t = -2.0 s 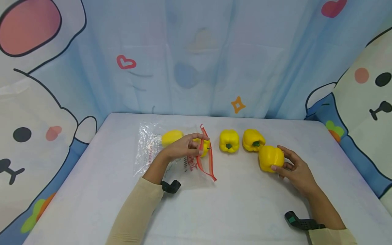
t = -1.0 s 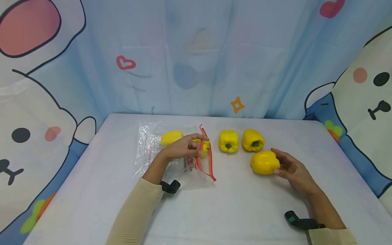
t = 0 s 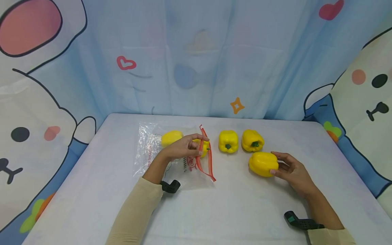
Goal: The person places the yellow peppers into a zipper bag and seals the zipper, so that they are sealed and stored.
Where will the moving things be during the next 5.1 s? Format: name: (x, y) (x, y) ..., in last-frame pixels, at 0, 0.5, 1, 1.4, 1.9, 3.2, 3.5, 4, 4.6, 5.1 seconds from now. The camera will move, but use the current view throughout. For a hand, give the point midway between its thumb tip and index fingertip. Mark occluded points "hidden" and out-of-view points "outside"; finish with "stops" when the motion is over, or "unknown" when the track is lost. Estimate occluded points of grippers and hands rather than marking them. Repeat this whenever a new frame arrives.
yellow bell pepper: (172, 139) (172, 139) (172, 139) (172, 139) (172, 139) (164, 143) (163, 143) (162, 144) (160, 146) (159, 147)
yellow bell pepper: (200, 147) (200, 147) (200, 147) (200, 147) (200, 147) (187, 142) (187, 142) (185, 142) stops
yellow bell pepper: (263, 164) (260, 159) (239, 155) (222, 152) (219, 152) (209, 155) (208, 156) (206, 155) (205, 153) (204, 152)
right hand: (278, 160) (275, 155) (256, 151) (238, 148) (234, 148) (225, 152) (225, 153) (223, 152) (221, 148) (222, 147)

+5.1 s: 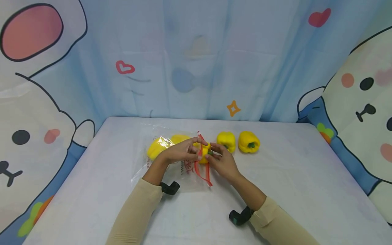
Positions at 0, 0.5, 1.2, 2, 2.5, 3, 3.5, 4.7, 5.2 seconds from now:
left hand: (214, 150) (214, 151) (211, 147) (208, 146) (207, 146) (208, 146) stops
right hand: (219, 149) (218, 148) (216, 148) (214, 148) (214, 148) (214, 148) (213, 148) (216, 147) (234, 139)

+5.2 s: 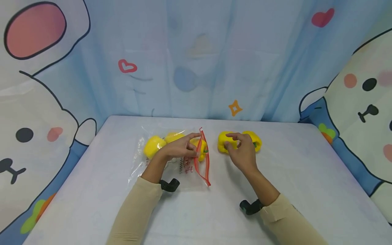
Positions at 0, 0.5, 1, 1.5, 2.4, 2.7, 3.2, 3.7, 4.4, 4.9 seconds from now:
yellow bell pepper: (227, 142) (227, 142) (225, 141) (225, 142) (220, 152) (218, 159) (212, 166) (210, 166) (211, 164) (208, 166)
right hand: (235, 139) (233, 140) (234, 141) (234, 140) (235, 148) (234, 155) (227, 162) (224, 161) (225, 159) (222, 160)

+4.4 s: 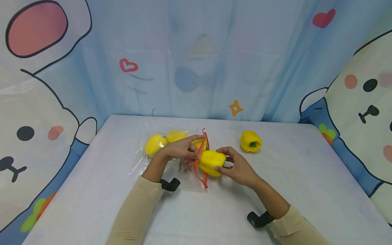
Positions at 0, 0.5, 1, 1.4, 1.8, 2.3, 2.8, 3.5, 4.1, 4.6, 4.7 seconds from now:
yellow bell pepper: (212, 163) (209, 165) (205, 167) (203, 167) (203, 167) (202, 168) (197, 168) (194, 168) stops
right hand: (226, 159) (223, 160) (218, 162) (216, 163) (221, 161) (220, 162) (216, 162) (213, 163) stops

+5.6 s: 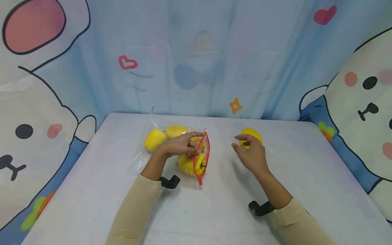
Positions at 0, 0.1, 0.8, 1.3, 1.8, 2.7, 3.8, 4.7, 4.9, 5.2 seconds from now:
yellow bell pepper: (251, 137) (251, 137) (251, 139) (250, 139) (251, 139) (246, 145) (218, 172) (214, 172) stops
right hand: (244, 141) (253, 136) (264, 135) (263, 133) (264, 134) (259, 140) (232, 166) (229, 165) stops

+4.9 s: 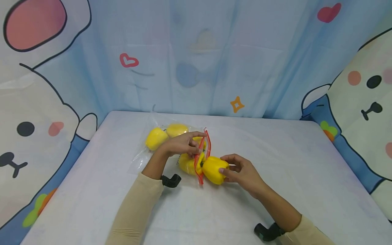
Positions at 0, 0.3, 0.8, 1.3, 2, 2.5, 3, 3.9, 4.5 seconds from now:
yellow bell pepper: (191, 163) (190, 163) (188, 162) (185, 161) (180, 161) (180, 161) (176, 161) stops
yellow bell pepper: (215, 170) (214, 170) (212, 168) (208, 167) (205, 167) (204, 165) (200, 164) (199, 163) (195, 162)
right hand: (230, 163) (228, 163) (225, 162) (222, 160) (218, 161) (220, 159) (216, 157) (217, 158) (213, 157)

